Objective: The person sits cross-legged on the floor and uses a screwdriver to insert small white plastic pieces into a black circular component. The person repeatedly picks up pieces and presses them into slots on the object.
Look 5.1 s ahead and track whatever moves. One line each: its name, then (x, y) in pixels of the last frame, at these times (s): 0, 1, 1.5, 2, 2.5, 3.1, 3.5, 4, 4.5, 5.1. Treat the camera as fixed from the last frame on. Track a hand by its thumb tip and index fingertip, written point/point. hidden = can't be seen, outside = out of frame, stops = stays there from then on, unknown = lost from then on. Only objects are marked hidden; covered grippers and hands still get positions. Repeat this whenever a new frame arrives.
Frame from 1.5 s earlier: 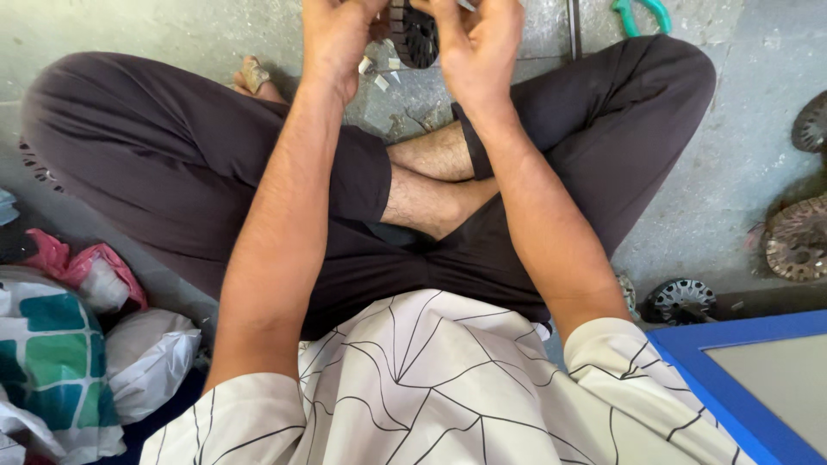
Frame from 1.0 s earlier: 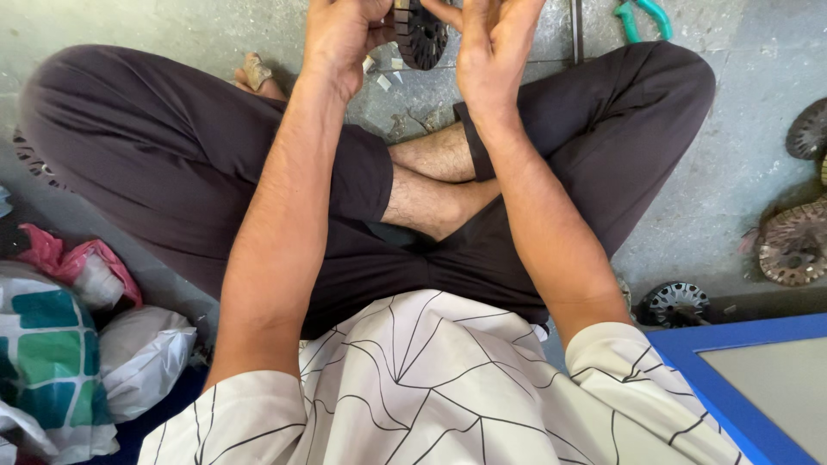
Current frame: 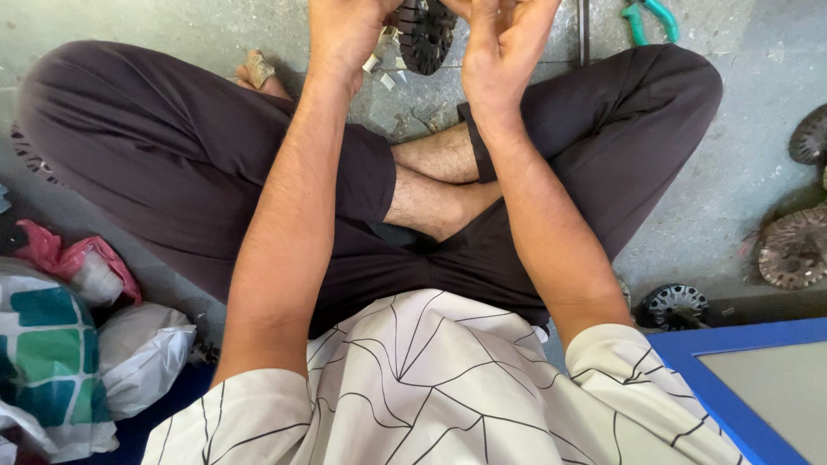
black slotted circular stator: (425, 34) (424, 31) (427, 22) (425, 30) (425, 29) (414, 28) (424, 14) (423, 15) (423, 20) (427, 32)
green-handled screwdriver: hidden hidden outside outside outside (498, 16) (527, 12) (521, 18) (510, 28) outside
right hand: outside outside outside outside outside outside/(451, 3) outside outside outside/(473, 5) outside

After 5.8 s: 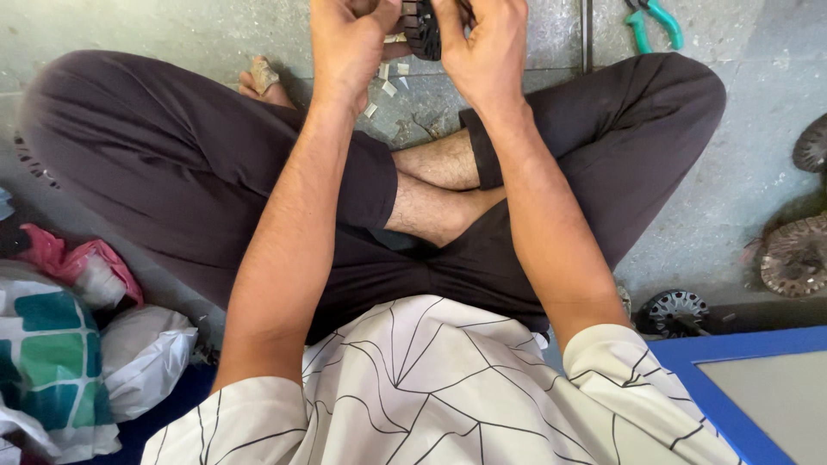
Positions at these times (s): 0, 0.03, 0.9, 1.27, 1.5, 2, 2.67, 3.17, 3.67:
black slotted circular stator: (423, 22) (423, 22) (419, 20) (419, 18) (429, 24) (429, 28) (416, 28) (436, 16) (430, 37)
green-handled screwdriver: hidden hidden hidden hidden (477, 24) (477, 37) (477, 55) (625, 10) hidden
left hand: outside outside outside outside outside outside/(385, 5) outside/(379, 8) outside (396, 3)/(387, 0)

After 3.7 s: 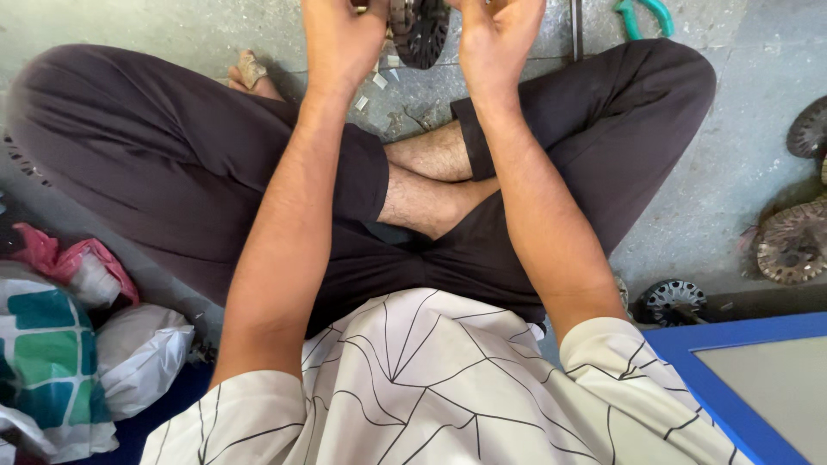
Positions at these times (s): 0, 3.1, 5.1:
left hand: outside outside (395, 30)/(388, 24)
right hand: outside outside/(499, 4) outside/(487, 32)

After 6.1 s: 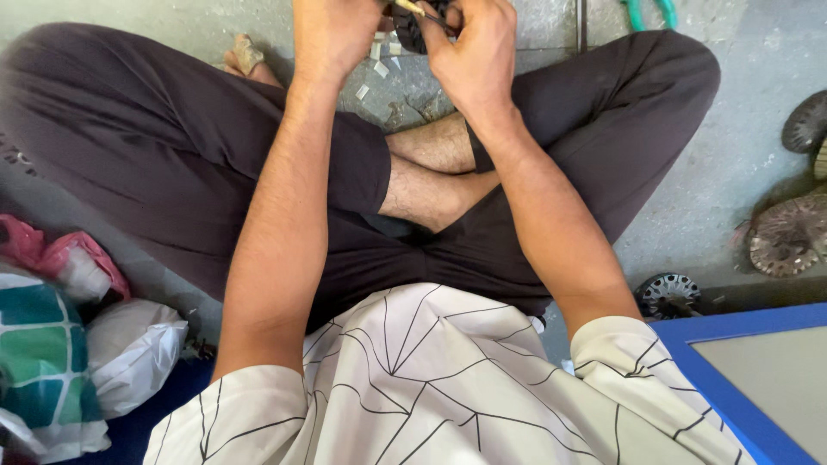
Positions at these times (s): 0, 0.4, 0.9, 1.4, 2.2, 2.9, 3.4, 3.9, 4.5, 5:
black slotted circular stator: (419, 22) outside outside outside outside outside outside outside outside (419, 1)
green-handled screwdriver: (411, 6) outside outside outside outside outside outside outside outside outside
right hand: (425, 12)/(447, 18) (423, 1)/outside (444, 2)/outside outside outside outside outside outside outside outside

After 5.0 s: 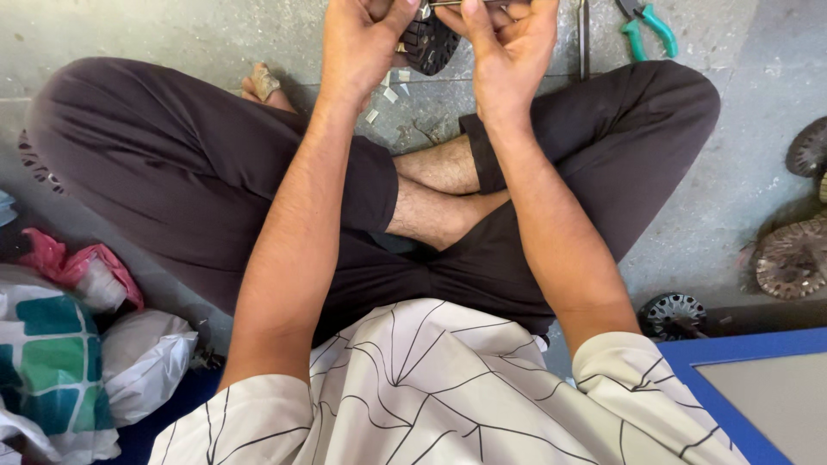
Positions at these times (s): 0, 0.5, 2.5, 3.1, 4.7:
green-handled screwdriver: (498, 1) hidden (524, 31) (531, 39) (547, 32)
left hand: outside/(401, 22) (412, 5)/(408, 13) outside/(402, 5) outside/(401, 8) (433, 3)/(418, 14)
right hand: outside (462, 6)/outside (446, 4)/(463, 13) (462, 14)/(475, 7) (469, 5)/(476, 28)

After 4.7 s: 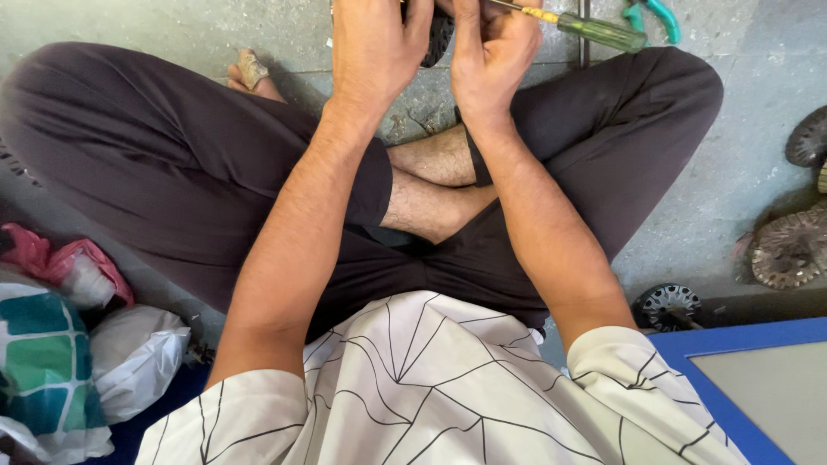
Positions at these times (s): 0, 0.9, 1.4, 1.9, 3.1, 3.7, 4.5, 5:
black slotted circular stator: (435, 30) (430, 28) (432, 30) (426, 29) (425, 7) stops
green-handled screwdriver: (545, 15) (527, 30) (532, 32) (550, 8) outside outside (530, 42) (525, 47)
right hand: outside/(471, 12) outside outside/(462, 30) outside/(473, 14) outside outside outside/(483, 5) outside/(480, 9)

